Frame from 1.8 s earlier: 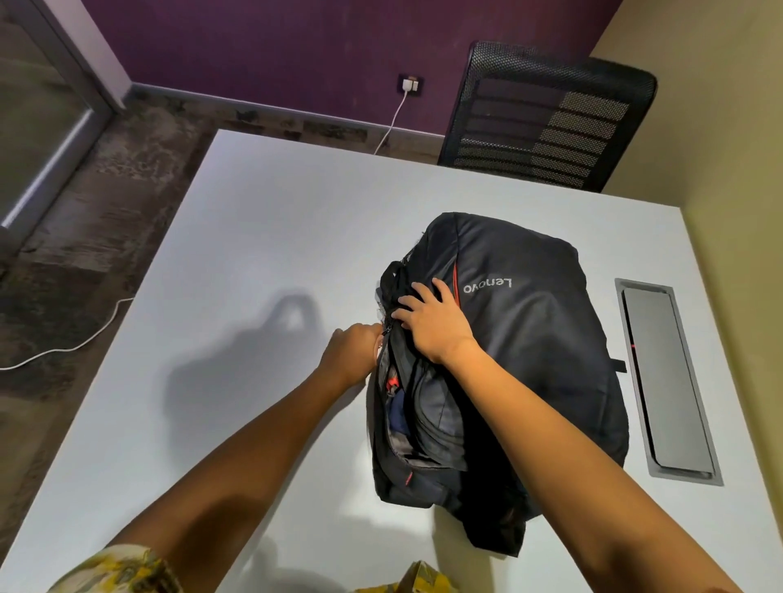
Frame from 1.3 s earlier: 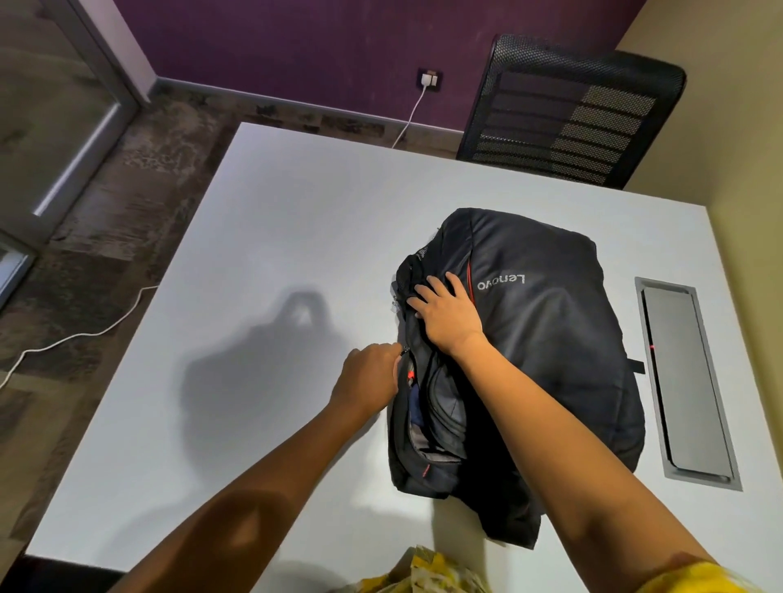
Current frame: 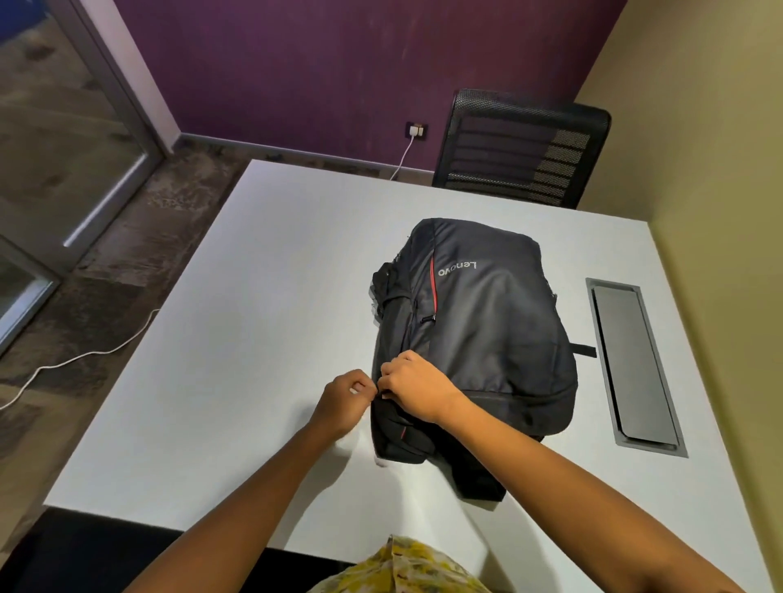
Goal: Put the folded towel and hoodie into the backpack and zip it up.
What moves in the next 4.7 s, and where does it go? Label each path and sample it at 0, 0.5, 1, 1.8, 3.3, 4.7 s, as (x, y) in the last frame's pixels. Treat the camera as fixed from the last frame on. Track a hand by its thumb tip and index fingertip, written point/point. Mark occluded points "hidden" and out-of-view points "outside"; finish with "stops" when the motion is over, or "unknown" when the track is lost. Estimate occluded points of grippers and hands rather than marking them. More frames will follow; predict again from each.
black Lenovo backpack: (475, 345) (477, 351) (472, 352) (491, 358) (514, 390) outside
left hand: (368, 389)/(372, 397) (390, 386)/(386, 390) (377, 375)/(372, 389) (492, 448)/(494, 435) (525, 459)/(511, 452) outside
right hand: (389, 394)/(390, 397) (406, 406)/(403, 414) (489, 454)/(480, 453) (511, 457)/(518, 455) (587, 395)/(605, 411) outside

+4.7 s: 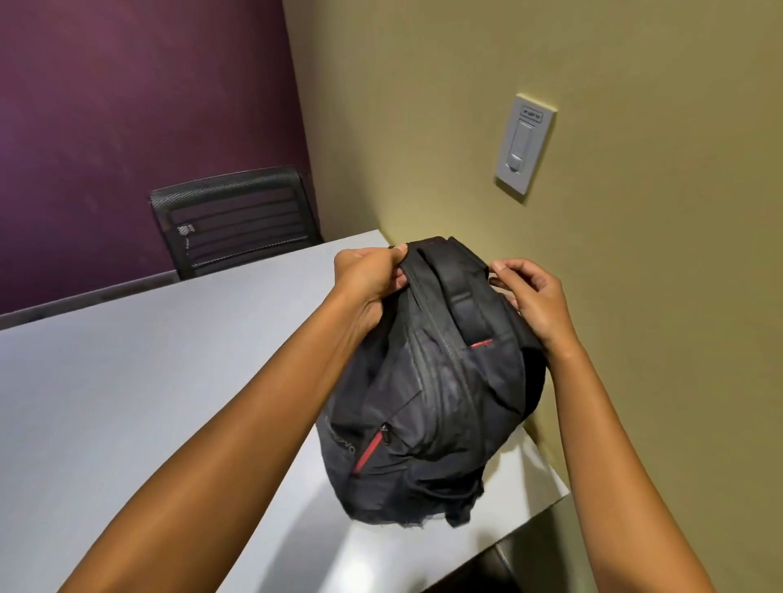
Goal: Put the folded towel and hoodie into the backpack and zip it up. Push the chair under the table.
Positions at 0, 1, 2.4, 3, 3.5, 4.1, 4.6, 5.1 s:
black Lenovo backpack: (428, 385) (449, 364) (486, 347) (428, 403) stops
left hand: (406, 252)/(399, 253) (387, 340)/(352, 346) (409, 388)/(381, 374) (245, 468)/(225, 451) outside unknown
right hand: (492, 261)/(489, 271) (498, 229)/(513, 245) (433, 337)/(457, 287) (284, 455)/(278, 428) outside outside unknown

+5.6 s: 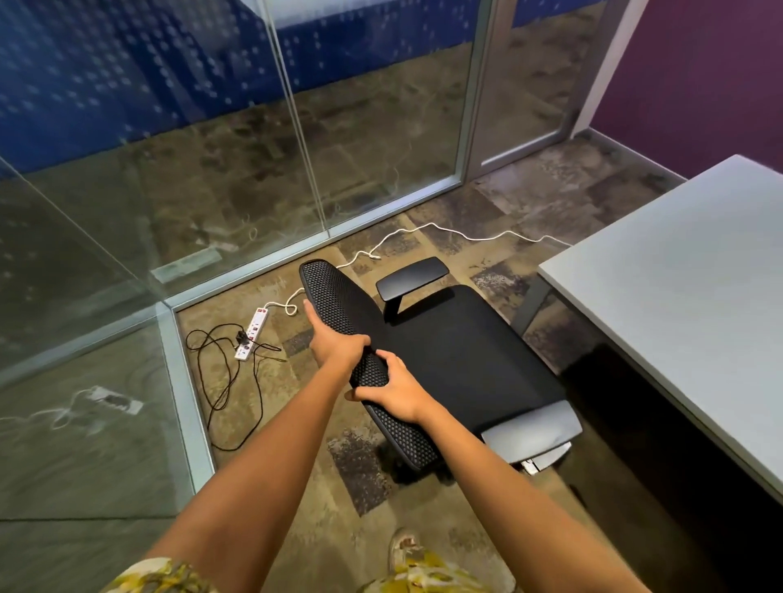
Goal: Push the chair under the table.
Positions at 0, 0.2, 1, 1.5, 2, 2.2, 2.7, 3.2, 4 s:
black mesh office chair with armrests: (422, 367) (415, 366) (410, 413) (419, 440) (438, 438) (451, 438) (496, 428) (554, 422) (595, 426)
left hand: (370, 342)/(307, 303) (363, 349)/(303, 310) (377, 443)/(302, 400) (378, 479)/(305, 421) (406, 457)/(348, 387) (429, 447)/(372, 378) (531, 423)/(495, 365) (674, 429)/(617, 380) (771, 481)/(735, 427)
right hand: (348, 397)/(378, 351) (346, 409)/(372, 355) (367, 536)/(391, 453) outside/(385, 487) (374, 564)/(411, 462) (396, 550)/(427, 454) (517, 533)/(517, 458) (653, 518)/(626, 446) (780, 488)/(754, 433)

